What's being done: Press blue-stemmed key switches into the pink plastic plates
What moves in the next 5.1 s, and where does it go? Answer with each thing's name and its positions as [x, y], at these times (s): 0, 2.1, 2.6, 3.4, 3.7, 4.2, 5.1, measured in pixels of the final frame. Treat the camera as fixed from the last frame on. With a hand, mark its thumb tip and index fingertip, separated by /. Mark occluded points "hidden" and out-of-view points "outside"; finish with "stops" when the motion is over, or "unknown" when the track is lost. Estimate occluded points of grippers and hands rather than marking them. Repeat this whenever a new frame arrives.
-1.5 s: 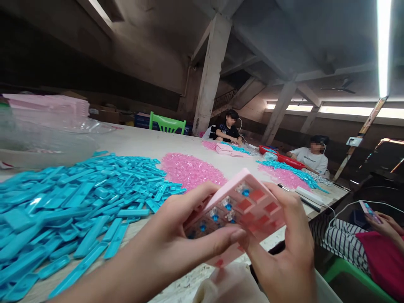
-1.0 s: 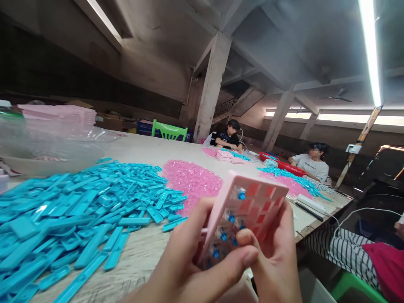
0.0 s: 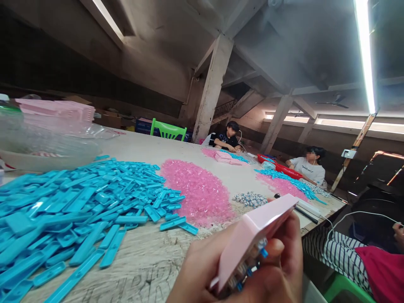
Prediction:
pink plastic plate with square sockets: [254, 244] [119, 292] [128, 293] [149, 283] [144, 287] outside outside
blue-stemmed key switch: hidden hidden hidden [252, 205] [233, 204] [183, 203] [169, 216]
right hand: [267, 242]/[263, 198] [256, 207]/[258, 207] [253, 206]/[256, 208] [250, 203]/[252, 206] [231, 186]/[231, 189] [181, 203]/[185, 204] [170, 213]/[170, 212]

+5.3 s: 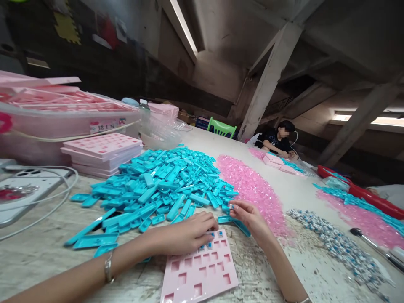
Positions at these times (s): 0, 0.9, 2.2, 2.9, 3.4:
pink plastic plate with square sockets: [198, 267] [196, 259] stops
blue-stemmed key switch: [231, 207] [236, 206] [217, 236] [215, 239] [212, 238]
left hand: [215, 237]/[217, 239] [212, 232]/[217, 233] stops
right hand: [233, 205]/[229, 203] [232, 207]/[233, 203] [217, 236]/[217, 238] [214, 243]/[214, 243] [215, 238]/[213, 237]

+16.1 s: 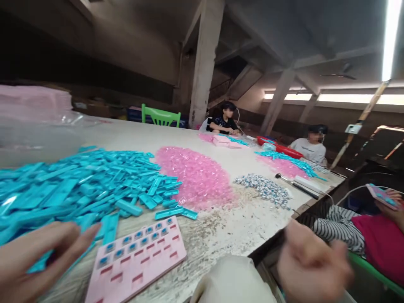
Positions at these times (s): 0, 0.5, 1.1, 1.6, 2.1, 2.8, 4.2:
pink plastic plate with square sockets: [138, 259] [144, 262] [151, 265] [163, 260] [164, 276] [160, 280] [163, 282]
blue-stemmed key switch: [164, 231] [164, 231] [189, 232] [187, 230] [170, 243] [176, 253] [179, 257]

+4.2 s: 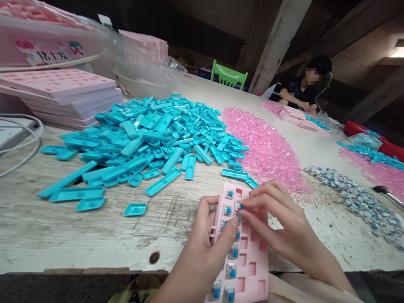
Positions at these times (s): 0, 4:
pink plastic plate with square sockets: [242, 248] [204, 185]
right hand: [245, 211]/[244, 212] [342, 204]/[346, 203]

